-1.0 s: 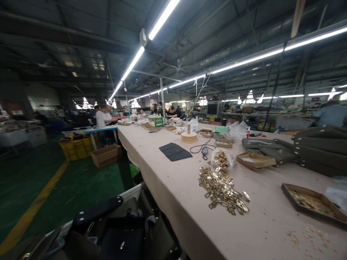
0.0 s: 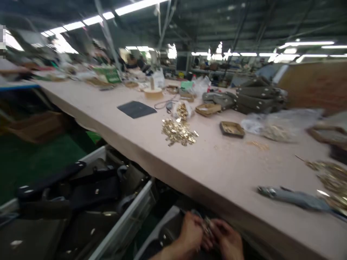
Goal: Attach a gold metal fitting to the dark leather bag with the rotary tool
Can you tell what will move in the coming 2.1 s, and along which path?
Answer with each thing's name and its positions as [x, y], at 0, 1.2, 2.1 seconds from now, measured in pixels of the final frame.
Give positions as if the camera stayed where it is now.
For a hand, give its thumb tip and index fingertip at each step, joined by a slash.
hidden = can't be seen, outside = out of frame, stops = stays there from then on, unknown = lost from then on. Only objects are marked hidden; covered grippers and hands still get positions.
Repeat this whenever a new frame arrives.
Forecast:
dark olive leather bag: [176, 240] outside outside
left hand: [205, 208]/[206, 215] [218, 232]/[219, 237] [217, 233]/[219, 232]
right hand: [208, 211]/[207, 213] [217, 223]/[215, 222] [220, 228]/[216, 222]

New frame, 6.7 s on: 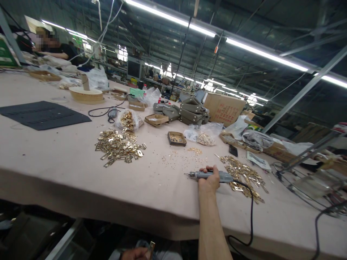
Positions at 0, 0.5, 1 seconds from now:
grey corded rotary tool: [211, 176] [212, 177] [215, 186]
right hand: [215, 166]/[213, 170] [214, 166]/[213, 171] [220, 174]/[219, 177]

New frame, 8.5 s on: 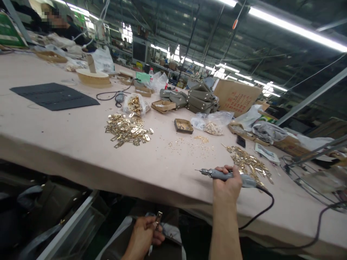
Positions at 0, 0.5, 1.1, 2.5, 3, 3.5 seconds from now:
grey corded rotary tool: [229, 177] [200, 222] [187, 221] [182, 223] hidden hidden
dark olive leather bag: [153, 246] outside outside outside outside [138, 258]
left hand: [162, 217]/[161, 223] [158, 226]/[163, 225] [158, 228]/[164, 225] [162, 226]/[163, 227] [160, 228]/[164, 229] [164, 226]/[165, 225]
right hand: [234, 165]/[234, 169] [197, 205]/[198, 209] [182, 204]/[181, 210] [172, 209]/[172, 215] unknown

